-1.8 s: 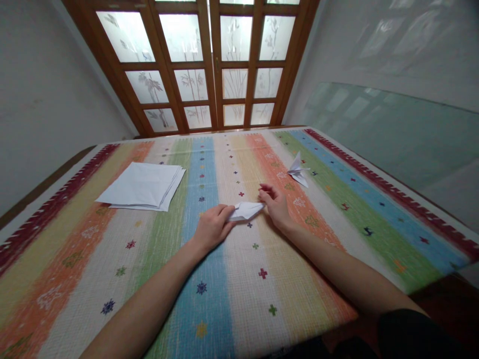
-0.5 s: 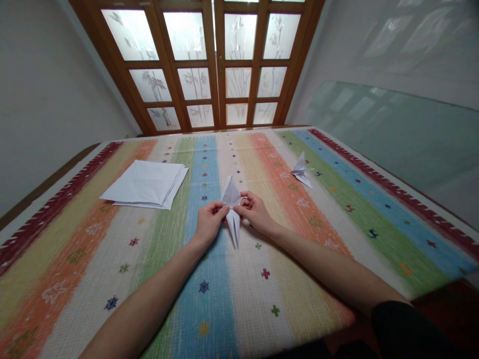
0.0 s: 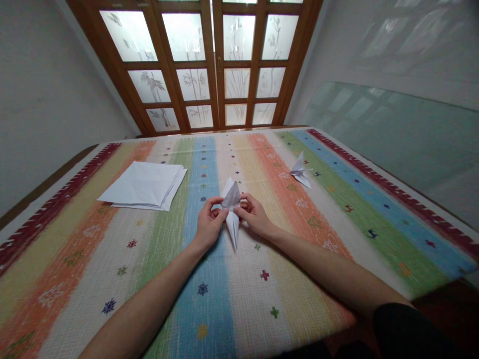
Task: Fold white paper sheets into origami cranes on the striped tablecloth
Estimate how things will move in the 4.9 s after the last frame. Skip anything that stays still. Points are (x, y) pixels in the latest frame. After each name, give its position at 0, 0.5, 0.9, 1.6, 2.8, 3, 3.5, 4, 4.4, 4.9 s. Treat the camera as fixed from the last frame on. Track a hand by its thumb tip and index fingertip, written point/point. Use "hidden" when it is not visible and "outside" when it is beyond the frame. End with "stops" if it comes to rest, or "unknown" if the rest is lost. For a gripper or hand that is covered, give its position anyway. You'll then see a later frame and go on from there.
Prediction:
white origami paper crane: (232, 209) (231, 210) (229, 207) (231, 205) (218, 201) (218, 199) (223, 203) (217, 200) (222, 203) (219, 207)
left hand: (230, 210)/(223, 202) (229, 210)/(218, 201) (230, 210)/(214, 201) (230, 210)/(220, 207) (225, 209)/(228, 210) (229, 210)/(231, 211) (221, 204)/(222, 207) (225, 206)/(220, 201) (226, 205)/(222, 204) (222, 204)/(219, 205)
right hand: (232, 209)/(235, 203) (233, 209)/(236, 200) (232, 209)/(238, 201) (235, 206)/(241, 202) (231, 211)/(225, 210) (230, 211)/(224, 209) (227, 214)/(232, 204) (230, 210)/(226, 203) (229, 204)/(229, 206) (222, 213)/(227, 207)

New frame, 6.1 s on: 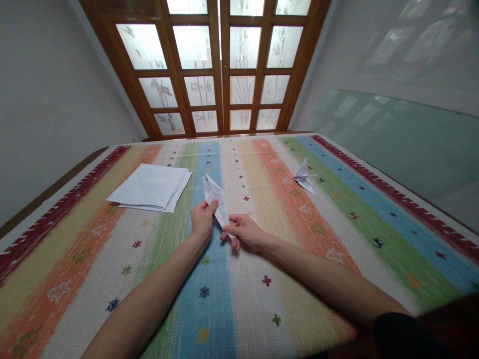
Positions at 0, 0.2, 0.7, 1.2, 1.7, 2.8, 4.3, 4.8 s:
white origami paper crane: (218, 202) (218, 204) (228, 215) (230, 214) (231, 214) (234, 213) (230, 215) (233, 201)
left hand: (220, 199)/(217, 205) (220, 199)/(217, 205) (228, 208)/(226, 200) (222, 216)/(228, 206) (233, 211)/(226, 214) (234, 212)/(222, 212) (229, 211)/(227, 209) (235, 220)/(231, 214)
right hand: (218, 230)/(221, 229) (229, 213)/(226, 206) (232, 215)/(231, 210) (233, 215)/(232, 213) (232, 214)/(238, 216) (236, 210)/(243, 204) (235, 221)/(226, 215) (234, 215)/(237, 218)

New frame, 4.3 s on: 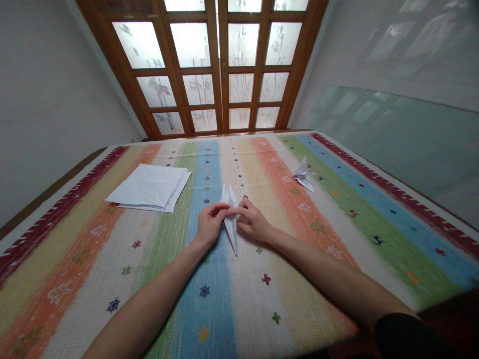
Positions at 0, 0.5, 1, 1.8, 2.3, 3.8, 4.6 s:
white origami paper crane: (230, 214) (232, 201) (230, 201) (232, 203) (231, 202) (230, 211) (232, 213)
left hand: (228, 210)/(226, 208) (234, 219)/(231, 213) (230, 209)/(220, 210) (230, 209)/(229, 213) (230, 211)/(221, 208) (236, 212)/(227, 220) (227, 213)/(219, 196)
right hand: (235, 220)/(226, 214) (233, 214)/(236, 217) (234, 211)/(237, 202) (230, 221)/(238, 217) (234, 212)/(241, 209) (227, 228)/(233, 213) (239, 214)/(243, 209)

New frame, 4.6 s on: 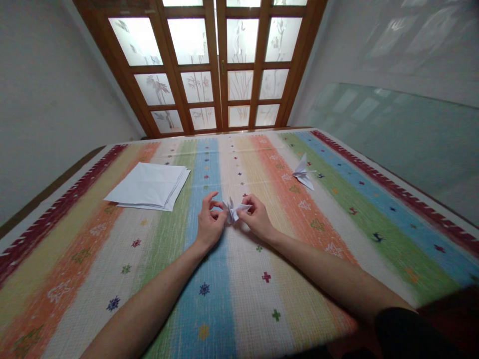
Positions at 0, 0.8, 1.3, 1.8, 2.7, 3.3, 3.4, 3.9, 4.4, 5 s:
white origami paper crane: (232, 211) (227, 218) (229, 216) (232, 214) (233, 217) (235, 208) (234, 206) (233, 200) (230, 196) (227, 200)
left hand: (227, 211)/(218, 195) (224, 205)/(220, 217) (227, 206)/(224, 215) (224, 213)/(227, 211) (229, 220)/(230, 215) (229, 208)/(222, 207) (226, 207)/(218, 203) (218, 200)/(216, 198) (206, 196)/(205, 194) (202, 197)/(197, 193)
right hand: (239, 212)/(242, 207) (236, 219)/(228, 220) (239, 217)/(232, 220) (244, 212)/(240, 213) (245, 213)/(241, 215) (244, 204)/(242, 198) (243, 202)/(242, 195) (246, 195)/(247, 194) (250, 192)/(250, 189) (247, 194)/(246, 191)

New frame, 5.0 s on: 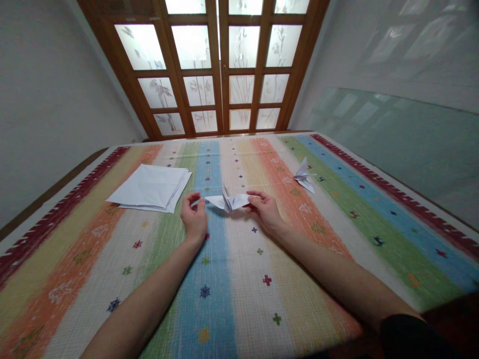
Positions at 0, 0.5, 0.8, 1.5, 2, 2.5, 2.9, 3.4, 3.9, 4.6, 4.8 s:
white origami paper crane: (228, 202) (226, 210) (229, 212) (233, 219) (232, 219) (231, 219) (231, 218) (232, 215) (234, 217) (230, 210) (231, 205)
left hand: (203, 199)/(199, 195) (221, 204)/(222, 201) (227, 208)/(229, 208) (234, 213)/(236, 213) (234, 213)/(234, 214) (232, 210)/(232, 216) (231, 210)/(231, 214) (233, 214)/(232, 210) (233, 214)/(229, 215) (218, 204)/(215, 200) (219, 203)/(215, 203)
right hand: (248, 197)/(247, 193) (235, 211)/(235, 209) (240, 205)/(238, 200) (240, 211)/(236, 215) (241, 211)/(235, 216) (242, 208)/(239, 214) (234, 212)/(236, 213) (234, 211)/(234, 207) (237, 209)/(236, 214) (237, 207)/(242, 210) (240, 200)/(244, 206)

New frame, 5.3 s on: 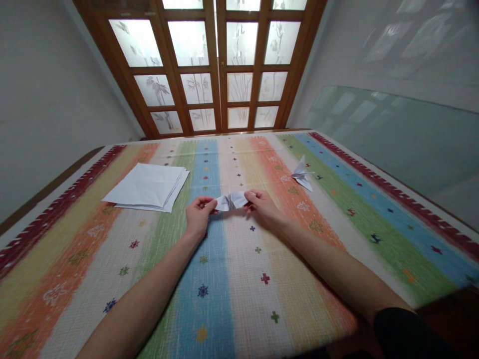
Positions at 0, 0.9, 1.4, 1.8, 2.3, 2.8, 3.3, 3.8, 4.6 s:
white origami paper crane: (231, 201) (239, 194) (294, 171) stops
white square paper sheet: (147, 186) (147, 186) (147, 186) (147, 186) (148, 185) (148, 184) (147, 186) (203, 182) (237, 205)
left hand: (218, 200)/(212, 201) (217, 201)/(209, 201) (218, 201)/(214, 201) (175, 188)/(169, 180) (162, 198)/(157, 204) (159, 208)/(157, 211) (162, 199)/(149, 205) (216, 211)/(214, 219) (214, 222)/(217, 222)
right hand: (242, 193)/(242, 201) (257, 183)/(257, 188) (284, 180)/(289, 181) (293, 183)/(306, 182) (294, 189)/(305, 185) (291, 192)/(299, 187) (290, 194)/(293, 190) (274, 198)/(283, 183) (265, 214)/(259, 215)

